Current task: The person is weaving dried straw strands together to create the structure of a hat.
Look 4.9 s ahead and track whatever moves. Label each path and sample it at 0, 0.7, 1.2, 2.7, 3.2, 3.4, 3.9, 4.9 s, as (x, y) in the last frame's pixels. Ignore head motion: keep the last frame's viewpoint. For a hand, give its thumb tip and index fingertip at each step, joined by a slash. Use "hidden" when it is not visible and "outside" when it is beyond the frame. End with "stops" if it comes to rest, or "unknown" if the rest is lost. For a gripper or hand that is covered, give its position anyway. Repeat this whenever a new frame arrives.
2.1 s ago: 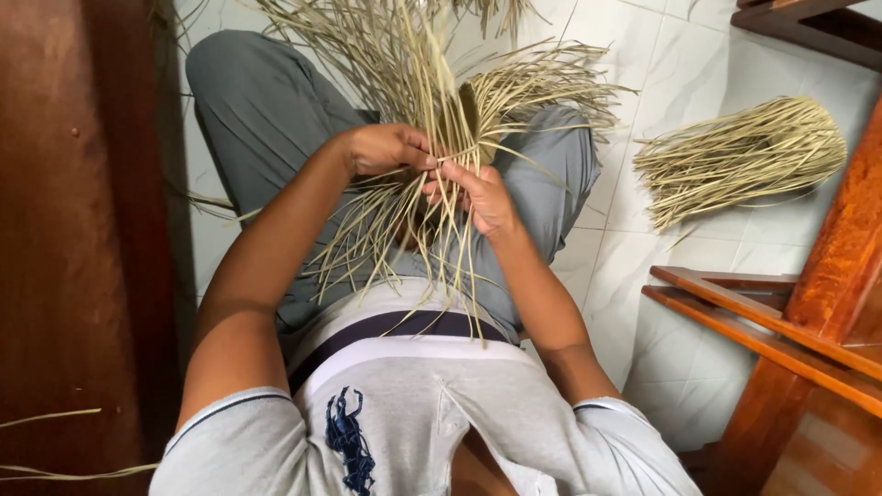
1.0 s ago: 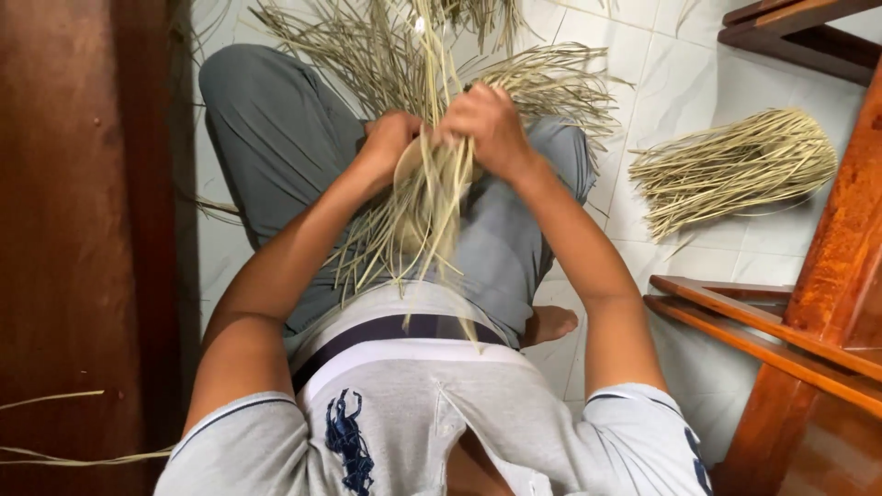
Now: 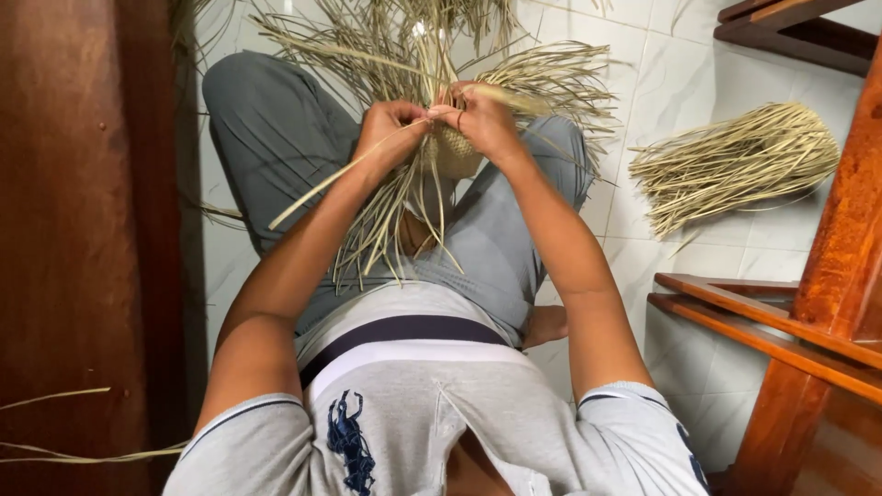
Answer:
partly woven straw hat with loose strands: (448, 135) (447, 136) (442, 143) (444, 155) stops
left hand: (426, 125)/(428, 127) (432, 134)/(436, 139) (421, 136)/(424, 135) (420, 136)/(415, 137) (419, 136)/(418, 141) (423, 147)/(426, 147) (427, 140)/(432, 141) (434, 160)/(434, 155)
right hand: (434, 113)/(442, 100) (443, 86)/(443, 91) (447, 127)/(435, 136) (443, 149)/(448, 149) (448, 136)/(440, 147) (447, 113)/(446, 126) (457, 145)/(447, 151) (436, 146)/(441, 140)

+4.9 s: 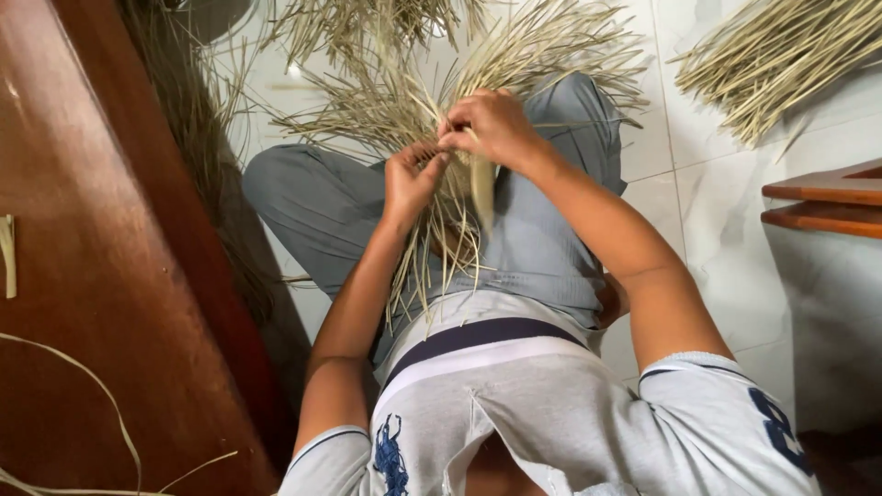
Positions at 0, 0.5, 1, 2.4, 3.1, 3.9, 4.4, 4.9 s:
partly woven straw hat with loose strands: (452, 154) (452, 152) (451, 153) (453, 150) (449, 141) (449, 127) (456, 128) (457, 104)
left hand: (445, 159)/(445, 154) (449, 163)/(443, 147) (450, 156)/(450, 157) (451, 161)/(448, 149) (448, 148)/(439, 149) (458, 141)/(457, 136) (472, 135)/(468, 145) (463, 120)/(452, 121)
right hand: (443, 144)/(446, 136) (449, 133)/(457, 134) (448, 136)/(455, 140) (455, 131)/(459, 127) (447, 126)/(456, 120) (458, 133)/(460, 129) (482, 134)/(482, 135) (480, 94)/(487, 71)

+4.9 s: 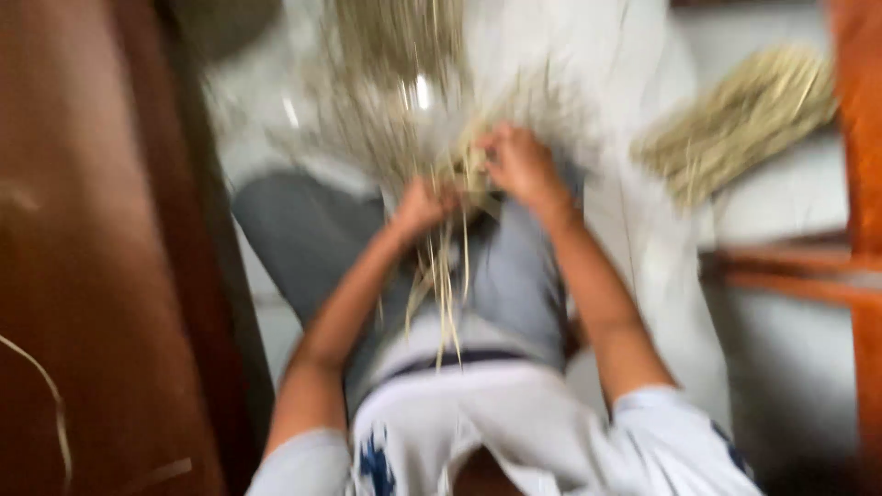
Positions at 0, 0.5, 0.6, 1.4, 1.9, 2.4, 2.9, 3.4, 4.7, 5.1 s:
partly woven straw hat with loose strands: (458, 172) (476, 205) (477, 207) (477, 207) (480, 204) (481, 200) (465, 201) (465, 196) (466, 208) (469, 208)
left hand: (460, 186)/(450, 186) (485, 225)/(486, 219) (482, 220)/(481, 220) (481, 206)/(479, 208) (480, 208)/(482, 200) (490, 204)/(481, 197) (426, 170)/(446, 180) (463, 193)/(456, 183) (450, 216)/(448, 211) (454, 222)/(454, 225)
right hand: (480, 166)/(488, 150) (499, 121)/(511, 127) (514, 150)/(518, 154) (507, 212)/(512, 214) (498, 189)/(503, 195) (429, 247)/(421, 255) (487, 202)/(479, 226) (480, 214)/(482, 233) (498, 212)/(495, 214) (500, 211)/(497, 213)

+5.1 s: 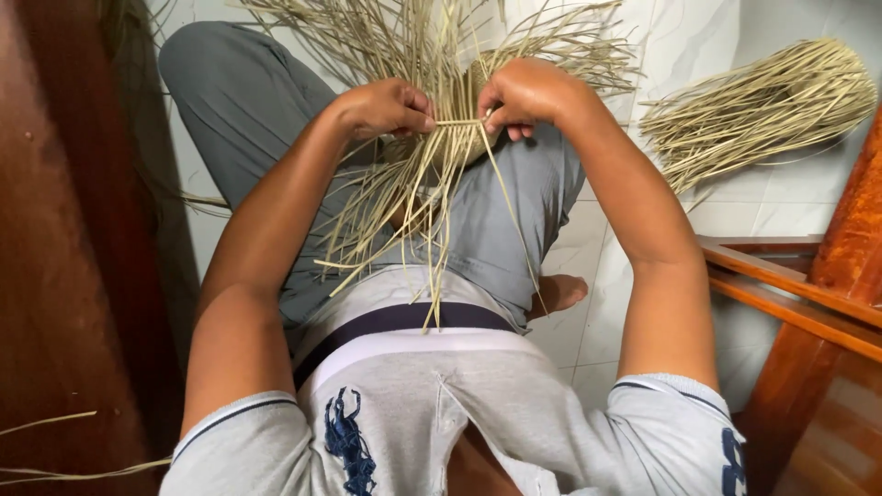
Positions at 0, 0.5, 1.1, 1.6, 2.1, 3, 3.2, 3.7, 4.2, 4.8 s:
partly woven straw hat with loose strands: (455, 118) (464, 105) (461, 106) (462, 110) (465, 127) (465, 132) (468, 127) (465, 115) (469, 102) (462, 96)
left hand: (430, 130)/(429, 134) (445, 110)/(450, 110) (462, 114)/(461, 95) (437, 119)/(433, 121) (442, 152)/(435, 148) (441, 146)/(441, 144) (441, 149)/(441, 146) (436, 123)/(439, 121) (430, 97)/(437, 94) (439, 90)/(447, 86)
right hand: (493, 132)/(488, 133) (488, 143)/(503, 154) (466, 163)/(484, 173) (472, 163)/(473, 179) (461, 148)/(458, 153) (489, 153)/(483, 160) (480, 145)/(470, 162) (516, 146)/(517, 139) unknown

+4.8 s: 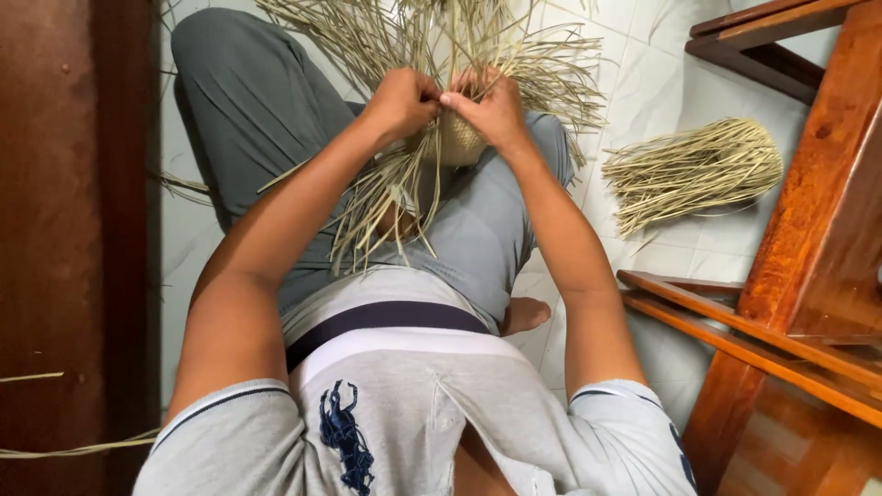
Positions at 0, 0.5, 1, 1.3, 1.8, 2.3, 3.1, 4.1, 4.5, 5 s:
partly woven straw hat with loose strands: (455, 118) (453, 127) (452, 128) (452, 133) (452, 133) (455, 133) (455, 134) (460, 139) (452, 140) (452, 144)
left hand: (434, 110)/(440, 108) (434, 117)/(433, 114) (435, 122)/(436, 123) (440, 134)/(441, 130) (440, 132)/(441, 131) (442, 130)/(439, 129) (450, 132)/(447, 134) (451, 146)/(454, 140) (445, 143)/(445, 140) (445, 148)/(445, 142)
right hand: (445, 101)/(454, 93) (444, 117)/(450, 112) (440, 138)/(438, 130) (447, 104)/(457, 88) (448, 143)/(451, 141) (450, 139)/(456, 138) (460, 140)/(454, 143) (463, 112)/(482, 119) (466, 139)/(464, 143) (452, 142)/(470, 142)

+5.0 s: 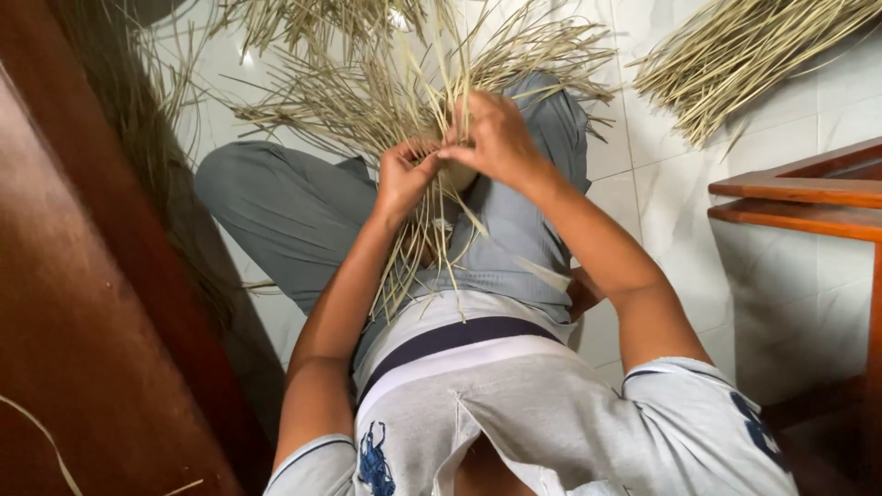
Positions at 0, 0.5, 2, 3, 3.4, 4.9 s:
left hand: (441, 157)/(440, 151) (442, 159)/(439, 150) (446, 167)/(442, 160) (438, 163)/(437, 165) (444, 165)/(442, 158) (447, 158)/(433, 134)
right hand: (440, 151)/(457, 143) (441, 149)/(449, 136) (442, 152)/(448, 150) (450, 109)/(457, 113) (455, 146)/(453, 148) (453, 149)/(456, 147)

